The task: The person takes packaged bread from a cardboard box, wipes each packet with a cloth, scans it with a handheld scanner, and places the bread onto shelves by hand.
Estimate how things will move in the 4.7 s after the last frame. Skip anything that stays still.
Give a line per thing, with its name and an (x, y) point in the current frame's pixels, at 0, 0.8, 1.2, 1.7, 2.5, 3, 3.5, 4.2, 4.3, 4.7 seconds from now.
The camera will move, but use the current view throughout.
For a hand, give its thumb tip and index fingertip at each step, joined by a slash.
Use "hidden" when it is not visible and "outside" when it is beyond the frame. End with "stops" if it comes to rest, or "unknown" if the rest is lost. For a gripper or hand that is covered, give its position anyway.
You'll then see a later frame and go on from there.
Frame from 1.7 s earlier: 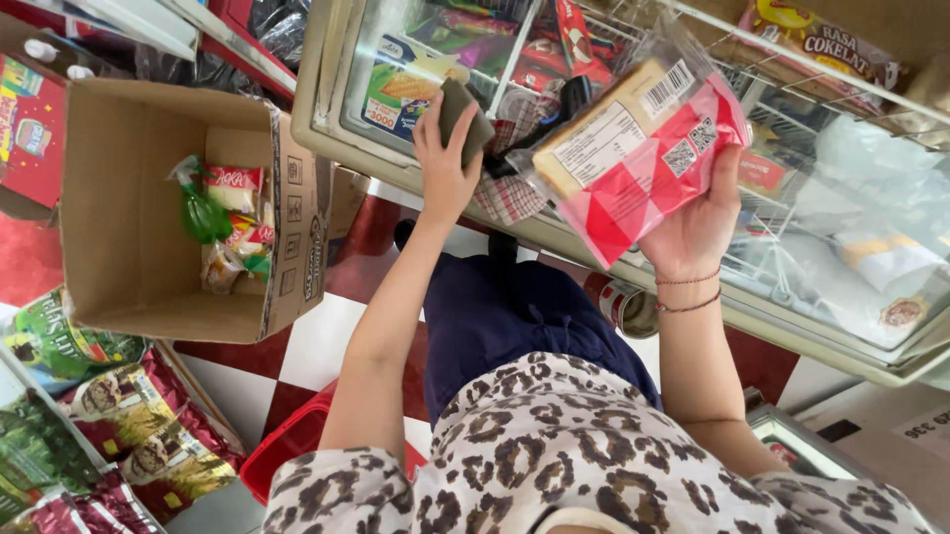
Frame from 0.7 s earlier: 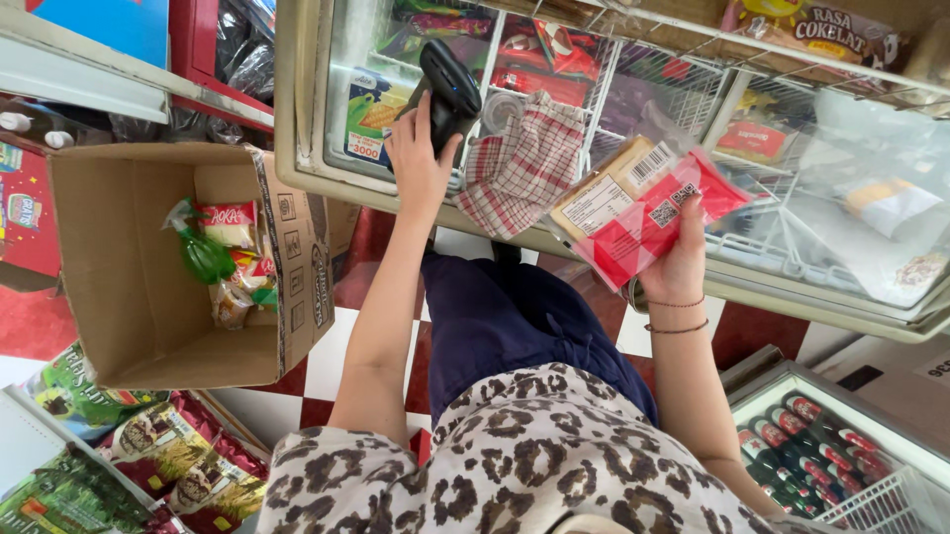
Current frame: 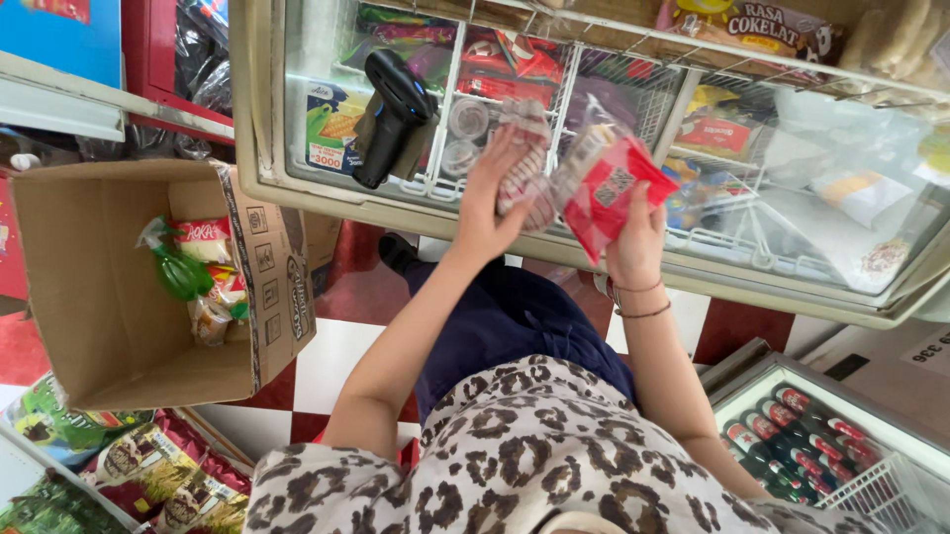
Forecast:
black handheld barcode scanner: (392, 113) (392, 113) (392, 113) (392, 113) (392, 113) (392, 113) (392, 113) (474, 182) (502, 214) (497, 220)
red and white checked cloth: (520, 166) (453, 223) (466, 213) (519, 206) (473, 188) (491, 152) stops
red Aoka bread packet: (606, 178) (552, 151) (522, 142) (528, 153) (614, 161) (540, 180) (521, 188) (581, 155) stops
left hand: (530, 197)/(519, 147) (478, 241)/(417, 184) (501, 208)/(422, 165) (549, 272)/(553, 220) (505, 229)/(510, 193) (464, 179)/(524, 157) (422, 148)/(475, 132) (483, 211)/(474, 206) (508, 242)/(494, 232) (512, 256)/(494, 237)
right hand: (644, 182)/(634, 160) (632, 136)/(567, 113) (566, 153)/(570, 110) (571, 148)/(541, 114) (699, 147)/(665, 104) (537, 252)/(544, 175) (555, 206)/(556, 175) (591, 184)/(602, 162) stops

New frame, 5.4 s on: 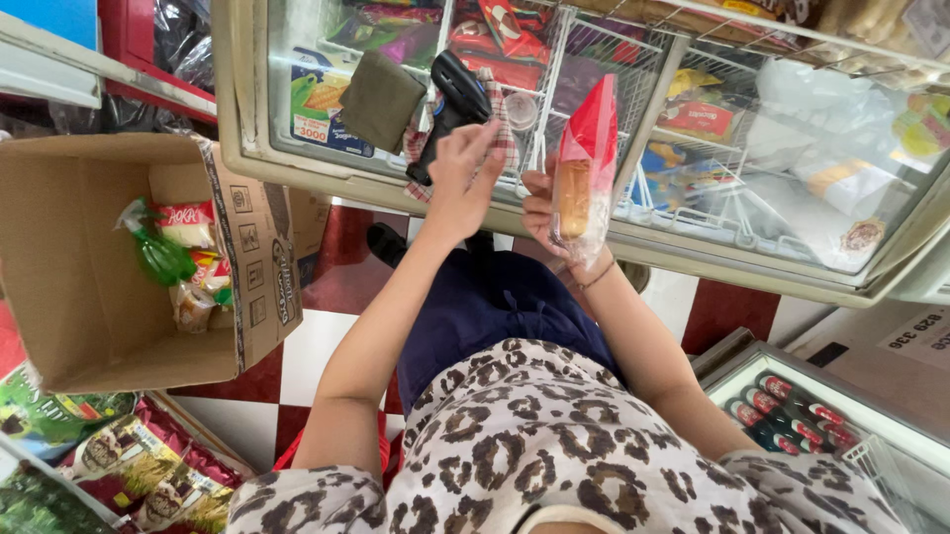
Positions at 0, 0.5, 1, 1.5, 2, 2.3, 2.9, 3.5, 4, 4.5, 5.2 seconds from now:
black handheld barcode scanner: (451, 110) (481, 98) stops
red Aoka bread packet: (583, 175) (486, 157) (329, 147) (190, 1) outside outside outside stops
red Aoka bread packet: hidden (214, 261) (214, 261) (214, 261) (214, 261) (214, 261) (214, 261) (214, 261) (306, 265) (307, 256) (157, 257)
left hand: (502, 160)/(483, 120) (435, 149)/(391, 97) (166, 118)/(145, 91) (24, 113)/outside outside outside (108, 2)/outside (264, 270)/(254, 264) (306, 270)/(293, 276) (314, 267)/(312, 275) (143, 267)/(131, 266)
right hand: (578, 169)/(552, 167) (483, 159)/(432, 149) (336, 193)/(330, 122) (188, 116)/outside outside outside outside (271, 208)/(255, 192) (327, 246)/(327, 237) (320, 252)/(319, 226) (219, 262)/(185, 229)

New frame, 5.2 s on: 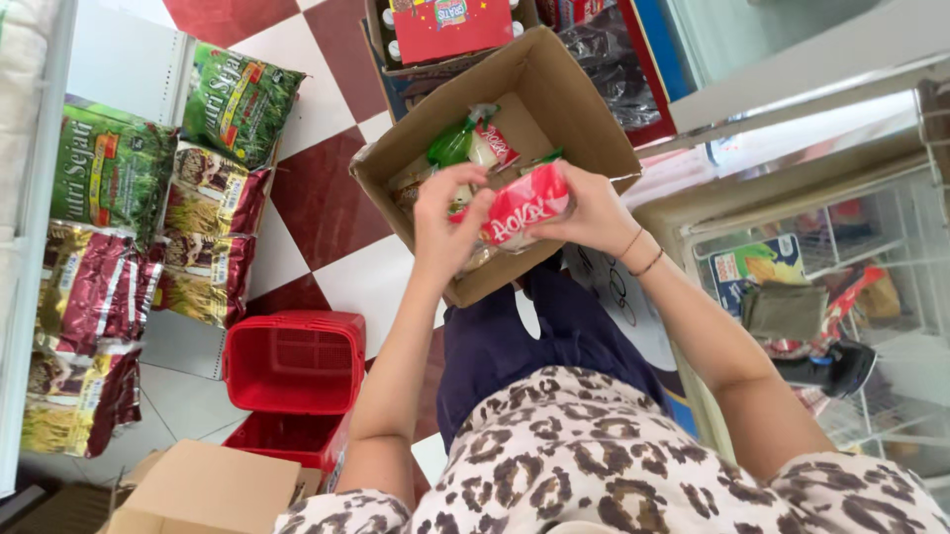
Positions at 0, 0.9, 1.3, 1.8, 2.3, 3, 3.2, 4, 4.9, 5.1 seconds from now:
red Aoka bread packet: (520, 212) (823, 345) outside outside outside outside outside outside stops
left hand: (488, 194)/(479, 183) (704, 264)/(695, 201) (930, 346)/outside outside outside outside outside outside (493, 249)/(488, 240) (448, 209)/(445, 204)
right hand: (531, 235)/(538, 180) (706, 309)/(851, 209) (884, 382)/outside outside outside outside outside outside (521, 232)/(516, 220) (483, 207)/(481, 198)

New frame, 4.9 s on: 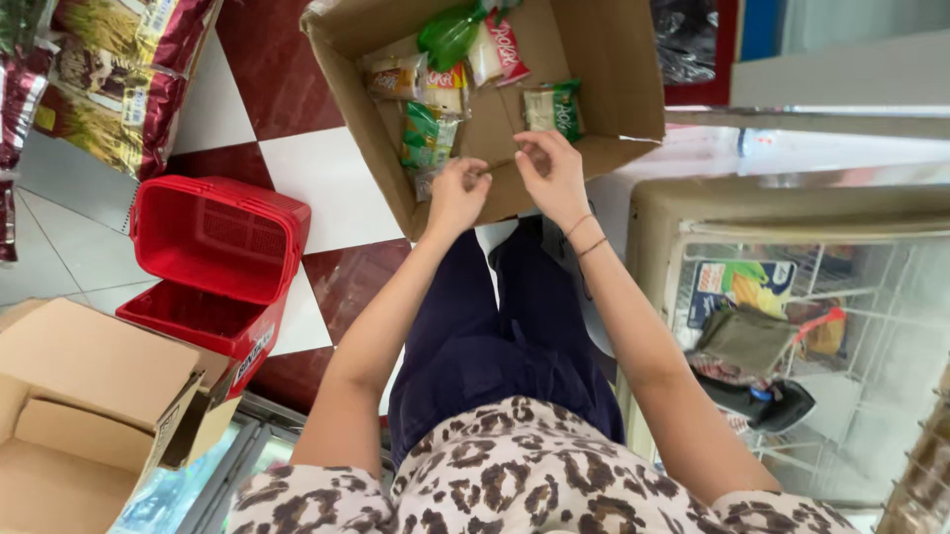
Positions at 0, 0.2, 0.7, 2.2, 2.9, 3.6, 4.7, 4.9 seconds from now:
orange Aoka bread roll packet: (392, 77) (392, 77) (415, 86) outside hidden hidden hidden hidden
left hand: (486, 178)/(482, 167) (439, 134)/(436, 128) (429, 83)/(429, 91) outside unknown
right hand: (521, 156)/(517, 140) (480, 131)/(479, 120) (478, 136)/(476, 130) outside outside unknown

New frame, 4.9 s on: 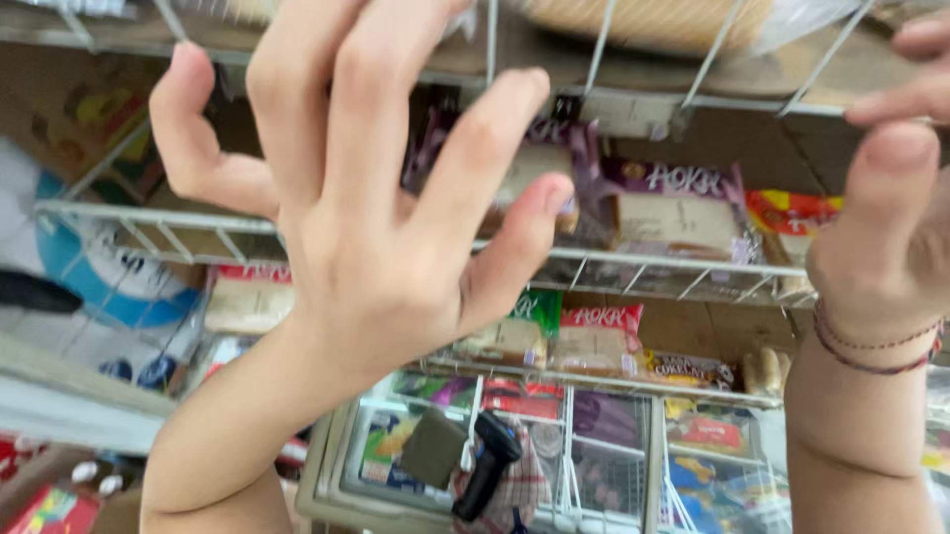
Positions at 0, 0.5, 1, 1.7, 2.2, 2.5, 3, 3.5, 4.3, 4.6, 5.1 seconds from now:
orange Aoka bread roll packet: hidden hidden outside outside outside outside outside (219, 530) (335, 485) (389, 485) (528, 362)
left hand: (490, 181)/(493, 104) (347, 518)/(331, 508) outside outside outside outside outside outside outside/(251, 495) (305, 522)/(261, 499) (365, 424)/(320, 390)
right hand: (777, 139)/(774, 147) (355, 459)/(354, 459) outside outside outside outside outside (254, 518)/(244, 495) (391, 516)/(400, 461) (475, 521)/(532, 503) (681, 410)/(726, 392)

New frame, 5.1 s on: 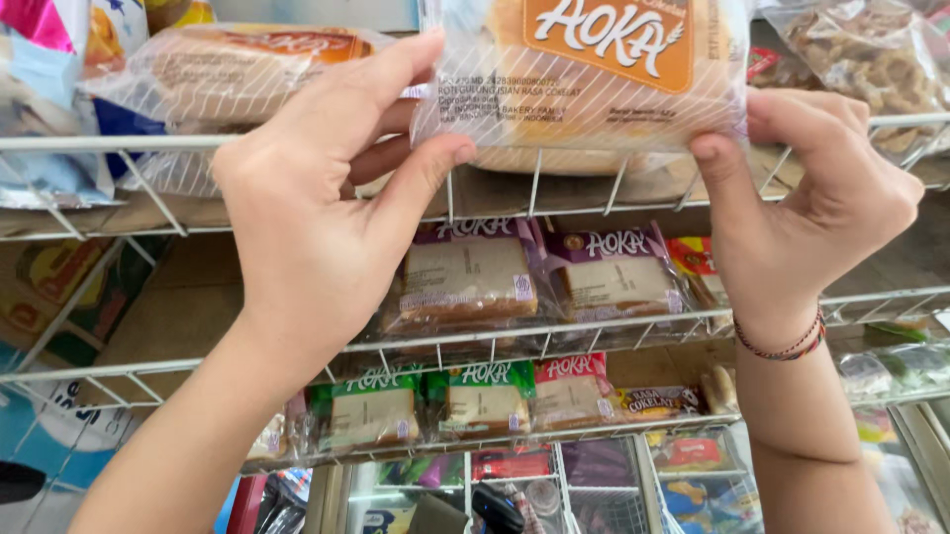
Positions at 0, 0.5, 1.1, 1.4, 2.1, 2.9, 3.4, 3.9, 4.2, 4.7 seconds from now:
orange Aoka bread roll packet: (586, 67) (577, 62) (582, 38) hidden hidden hidden hidden hidden hidden hidden
left hand: (453, 143)/(425, 48) (465, 103)/(439, 52) (380, 314)/(370, 299) (239, 520)/(206, 513) outside outside outside outside outside outside
right hand: (713, 145)/(746, 110) (713, 109)/(742, 92) (668, 217)/(713, 183) (403, 418)/(399, 384) outside outside outside outside outside outside

